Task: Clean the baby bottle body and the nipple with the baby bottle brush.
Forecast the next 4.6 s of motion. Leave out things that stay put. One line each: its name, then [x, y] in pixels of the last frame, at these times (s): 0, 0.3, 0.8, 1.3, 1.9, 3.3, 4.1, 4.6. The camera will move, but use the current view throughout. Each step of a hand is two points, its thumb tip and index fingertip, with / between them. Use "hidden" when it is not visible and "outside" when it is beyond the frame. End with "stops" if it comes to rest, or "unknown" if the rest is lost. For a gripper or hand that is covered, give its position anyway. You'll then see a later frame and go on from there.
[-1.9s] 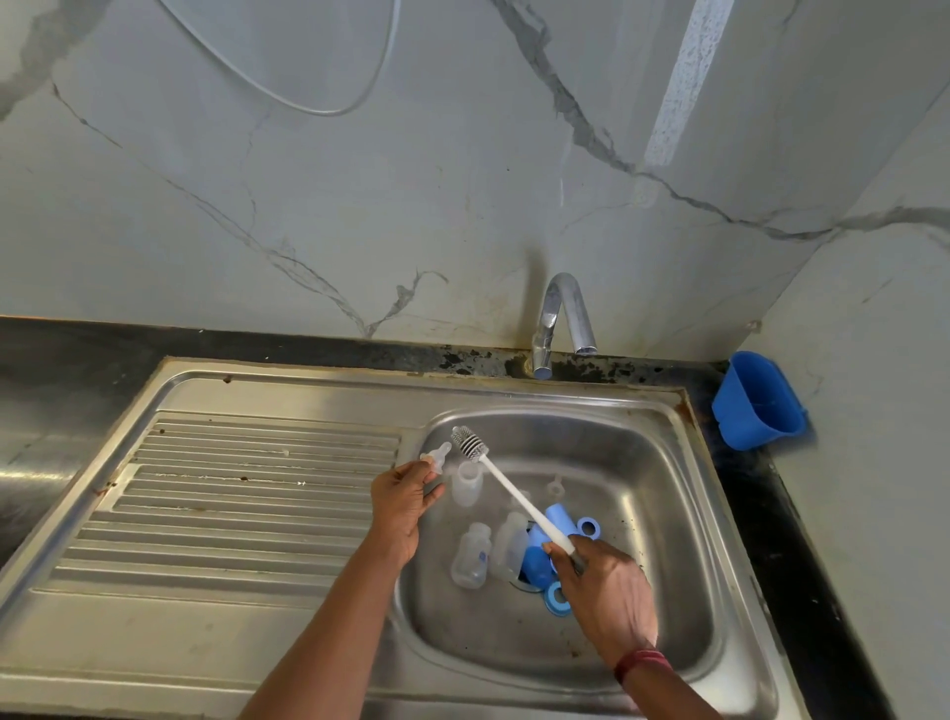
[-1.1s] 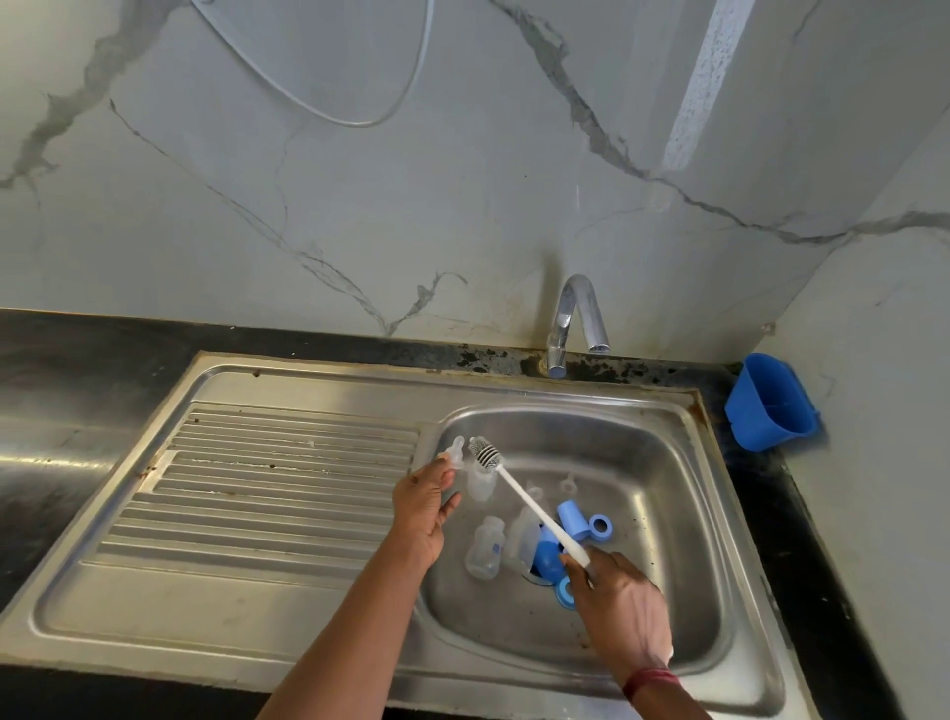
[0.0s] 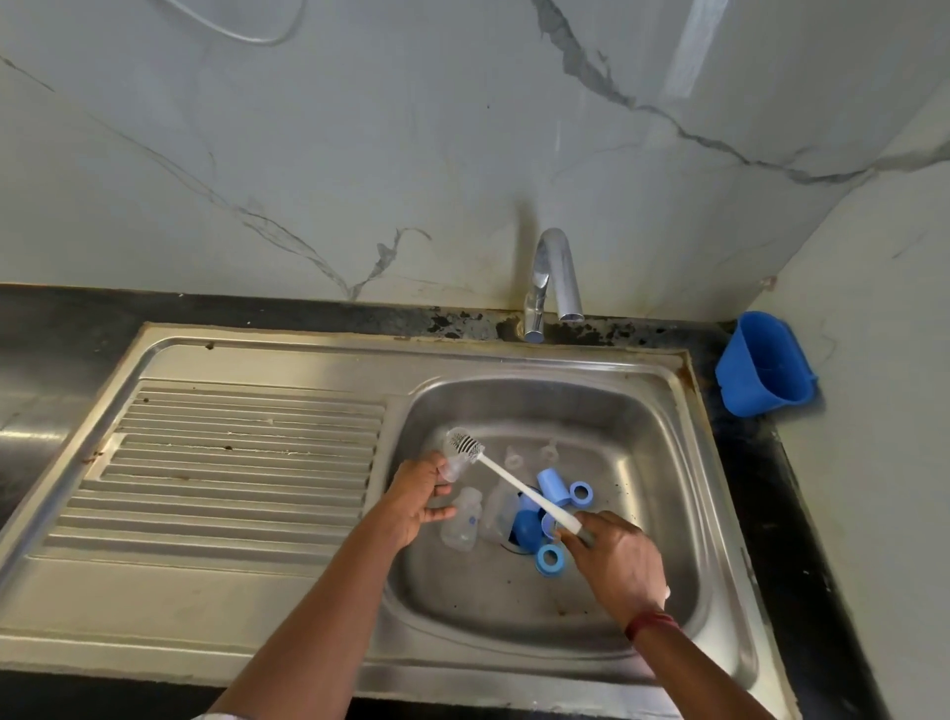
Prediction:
white bottle brush: [520, 485] [522, 462] [529, 462] [539, 453] [556, 461] [547, 457] [507, 490] [479, 486]
clear bottle nipple: [450, 465] [461, 471] [483, 466] hidden hidden hidden hidden hidden
teal-blue bottle ring: [551, 558] [551, 558] [551, 558] [551, 558] [551, 558] [556, 544] [428, 446] [407, 436]
left hand: [440, 459]/[450, 466] [458, 472]/[455, 482] [491, 467]/[486, 477] [498, 486]/[504, 484] [538, 527]/[527, 539] [566, 550]/[545, 522] [425, 432]/[431, 440] [400, 427]/[403, 433]
right hand: [560, 548]/[573, 542] [549, 513]/[561, 534] [550, 512]/[566, 536] [559, 502]/[570, 520] [575, 508]/[600, 536] [573, 508]/[595, 533] [544, 538]/[555, 532] [526, 531]/[533, 514]

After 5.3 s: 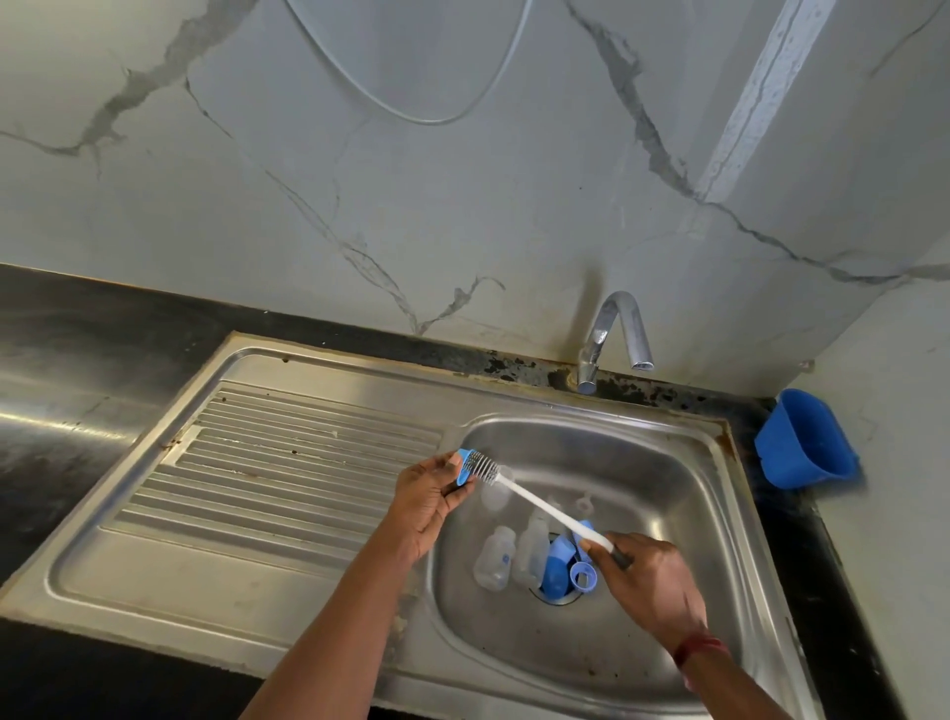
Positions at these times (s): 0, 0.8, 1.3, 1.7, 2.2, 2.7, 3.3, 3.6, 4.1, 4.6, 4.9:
white bottle brush: [545, 506] [548, 511] [536, 526] [580, 508] [549, 508] [570, 522] [559, 509] [549, 509] [543, 492] [544, 505] [539, 509]
teal-blue bottle ring: [463, 466] [471, 458] [471, 459] [466, 452] [484, 476] [499, 483] [489, 448] [483, 437] stops
left hand: [461, 463]/[466, 462] [469, 465]/[473, 453] [467, 461]/[476, 448] [465, 463]/[460, 452] [476, 470]/[482, 474] [484, 485]/[494, 482] [476, 454]/[482, 455] [473, 439]/[480, 439] [480, 451]/[483, 446] [479, 449]/[484, 442] [478, 446]/[478, 440]
right hand: [589, 547]/[610, 571] [587, 550]/[608, 586] [570, 568]/[592, 599] [610, 560]/[635, 597] [587, 550]/[628, 596] [605, 566]/[652, 612] [588, 548]/[619, 600] [578, 542]/[596, 589] [572, 523]/[595, 577] [571, 536]/[590, 578] [573, 539]/[593, 578]

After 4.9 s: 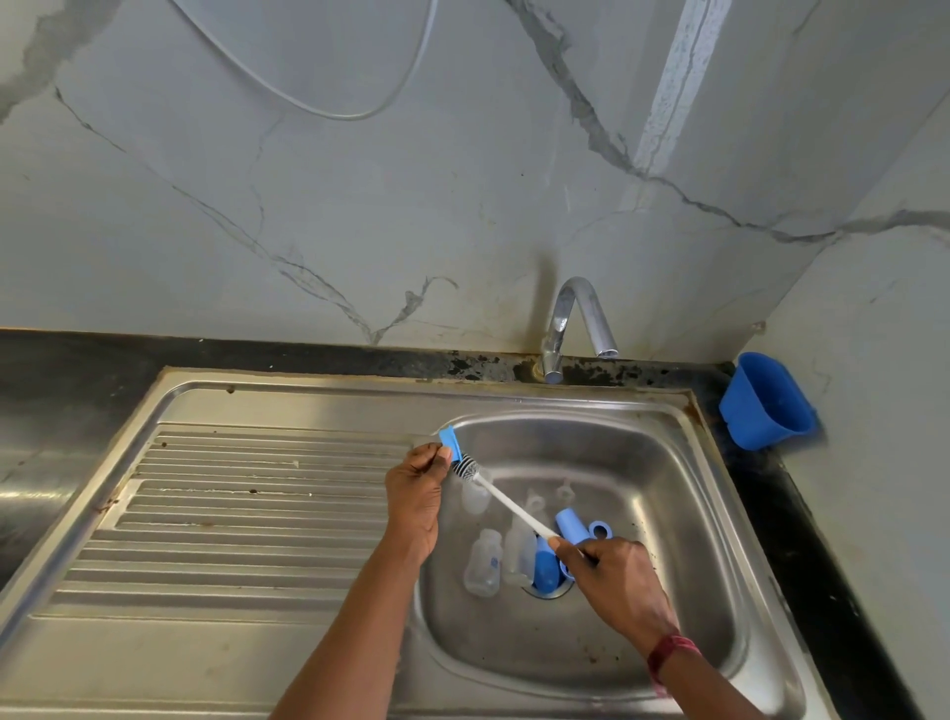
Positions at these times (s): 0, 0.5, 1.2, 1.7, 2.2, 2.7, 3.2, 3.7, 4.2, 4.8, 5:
teal-blue bottle ring: [450, 444] [440, 446] [436, 450] [444, 463] [459, 466] [463, 467] [453, 457] [456, 461] [452, 474] [446, 478] [455, 476]
left hand: [450, 456]/[449, 451] [439, 441]/[443, 454] [440, 450]/[442, 454] [447, 462]/[453, 476] [465, 460]/[452, 454] [456, 461]/[466, 452] [447, 451]/[453, 445] [446, 454]/[451, 451] [445, 464]/[448, 463] [449, 467]/[443, 466] [464, 474]/[452, 467]
right hand: [559, 538]/[583, 574] [562, 551]/[583, 589] [555, 545]/[589, 588] [557, 540]/[589, 577] [559, 537]/[592, 592] [562, 544]/[588, 587] [559, 545]/[578, 581] [553, 547]/[577, 592] [558, 557]/[592, 607] [560, 560]/[602, 609] [558, 554]/[598, 601]

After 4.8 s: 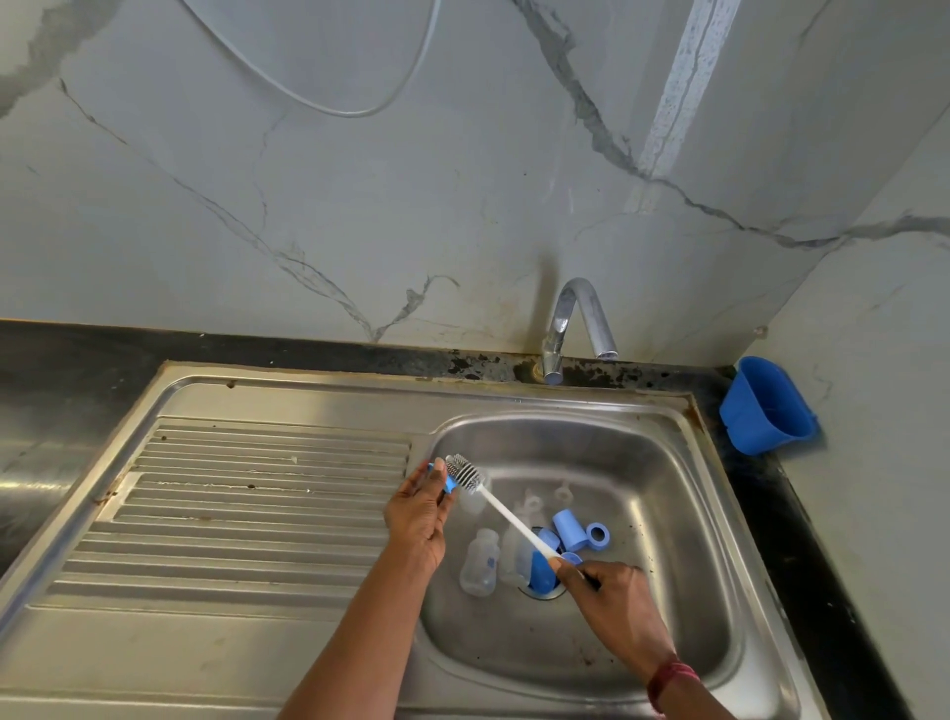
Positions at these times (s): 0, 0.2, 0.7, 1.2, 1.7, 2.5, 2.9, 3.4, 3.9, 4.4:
white bottle brush: [517, 523] [517, 511] [521, 520] [541, 545] [561, 521] [563, 508] [563, 505] [573, 499] [569, 492] [558, 516]
teal-blue bottle ring: [444, 477] [453, 476] [451, 468] [469, 486] [497, 495] hidden hidden [509, 615] stops
light periwinkle bottle ring: [572, 561] [572, 561] [572, 561] [572, 561] [572, 561] [572, 561] [572, 561] [572, 561] [525, 532] [470, 497]
left hand: [447, 467]/[441, 465] [462, 473]/[450, 466] [447, 464]/[448, 460] [468, 480]/[464, 479] [504, 485]/[497, 484] [529, 605]/[511, 597] [509, 591]/[506, 595] [573, 560]/[571, 566] [584, 560]/[586, 566] [470, 482]/[476, 490]
right hand: [556, 561]/[597, 611] [555, 555]/[594, 603] [556, 565]/[593, 620] [571, 589]/[618, 644] [593, 551]/[639, 594] [596, 543]/[625, 588] [595, 536]/[624, 576] [603, 531]/[625, 569] [603, 527]/[630, 563] [598, 546]/[633, 582]

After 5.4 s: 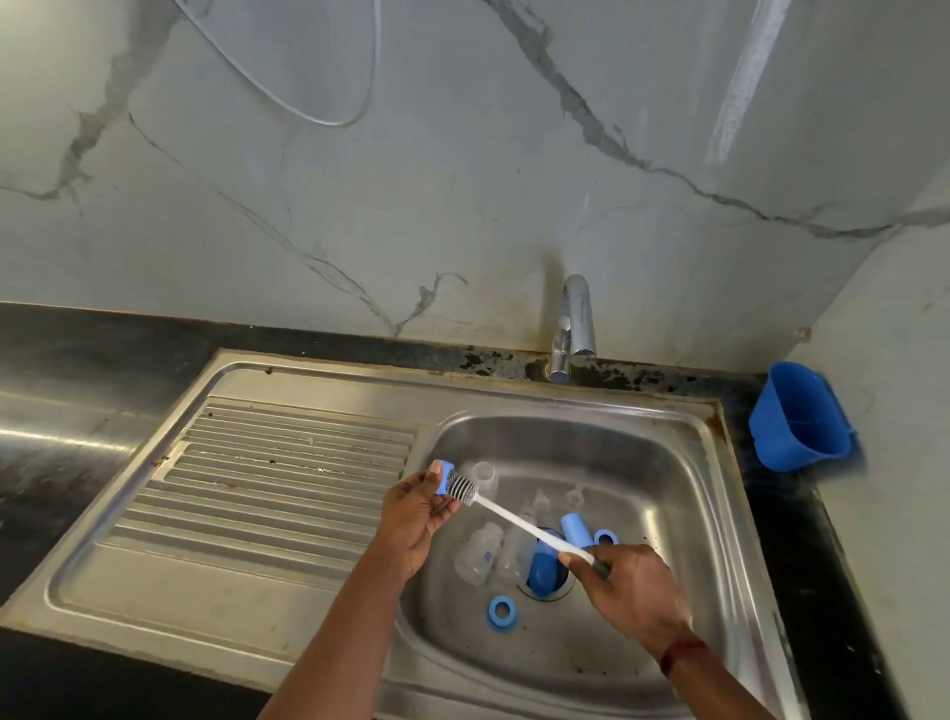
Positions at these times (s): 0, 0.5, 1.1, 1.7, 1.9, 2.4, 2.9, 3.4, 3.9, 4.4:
white bottle brush: [522, 524] [522, 521] [516, 520] [521, 495] [520, 506] [522, 506] [516, 505] [518, 499] [525, 514] [522, 510]
light periwinkle bottle ring: [441, 477] [440, 475] [442, 466] [459, 456] [449, 452] [457, 457] [456, 461] [471, 473] [451, 478] [460, 476]
left hand: [441, 470]/[447, 475] [437, 473]/[442, 463] [439, 468]/[441, 456] [453, 454]/[461, 448] [445, 452]/[450, 444] [453, 457]/[455, 451] [454, 460]/[455, 456] [472, 473]/[470, 468] [452, 474]/[454, 472] [459, 476]/[456, 468]
right hand: [566, 550]/[594, 578] [566, 558]/[595, 592] [553, 563]/[587, 608] [556, 541]/[577, 587] [556, 552]/[574, 591] [555, 552]/[574, 593] [551, 552]/[577, 597] [553, 547]/[574, 586] [561, 562]/[590, 607] [556, 554]/[568, 588]

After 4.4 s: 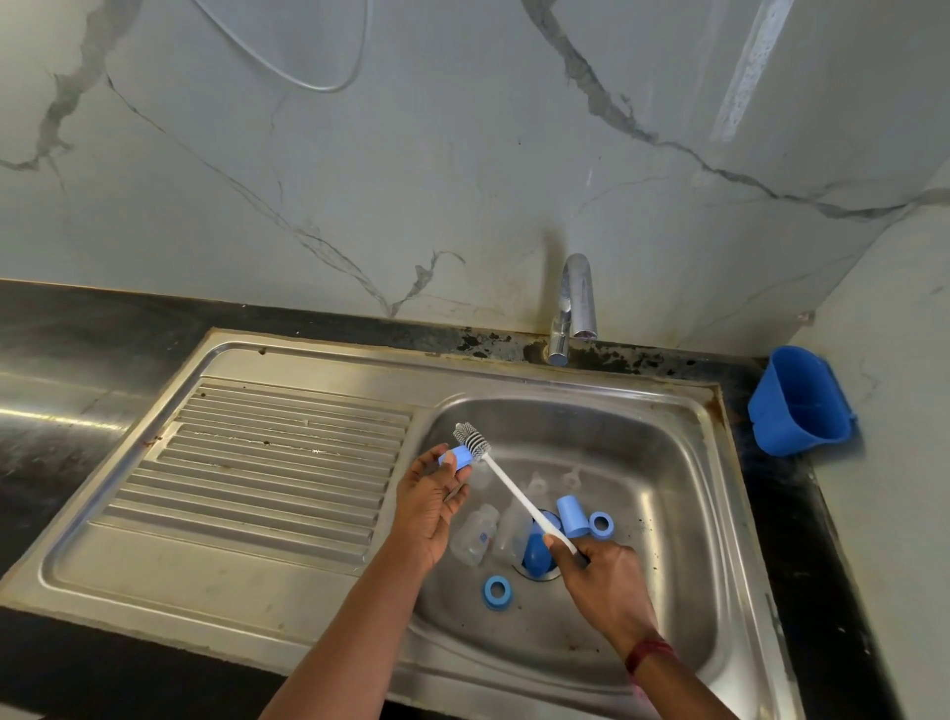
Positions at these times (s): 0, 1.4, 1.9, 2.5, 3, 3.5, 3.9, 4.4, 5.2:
white bottle brush: [518, 493] [519, 516] [521, 487] [514, 493] [509, 484] [499, 494] [494, 488] [493, 458] [514, 476]
light periwinkle bottle ring: [456, 459] [471, 462] [461, 437] [448, 426] [431, 430] [437, 422] [412, 412] [448, 427] [438, 434]
left hand: [455, 459]/[452, 451] [460, 466]/[471, 465] [453, 442]/[456, 444] [445, 434]/[450, 435] [433, 434]/[432, 435] [438, 430]/[441, 428] [420, 414]/[422, 421] [443, 412]/[447, 431] [444, 431]/[445, 438]
right hand: [552, 537]/[563, 570] [552, 547]/[583, 584] [552, 530]/[575, 574] [546, 527]/[574, 575] [544, 518]/[569, 563] [531, 530]/[562, 577] [529, 530]/[562, 577] [525, 505]/[547, 542] [555, 519]/[577, 547]

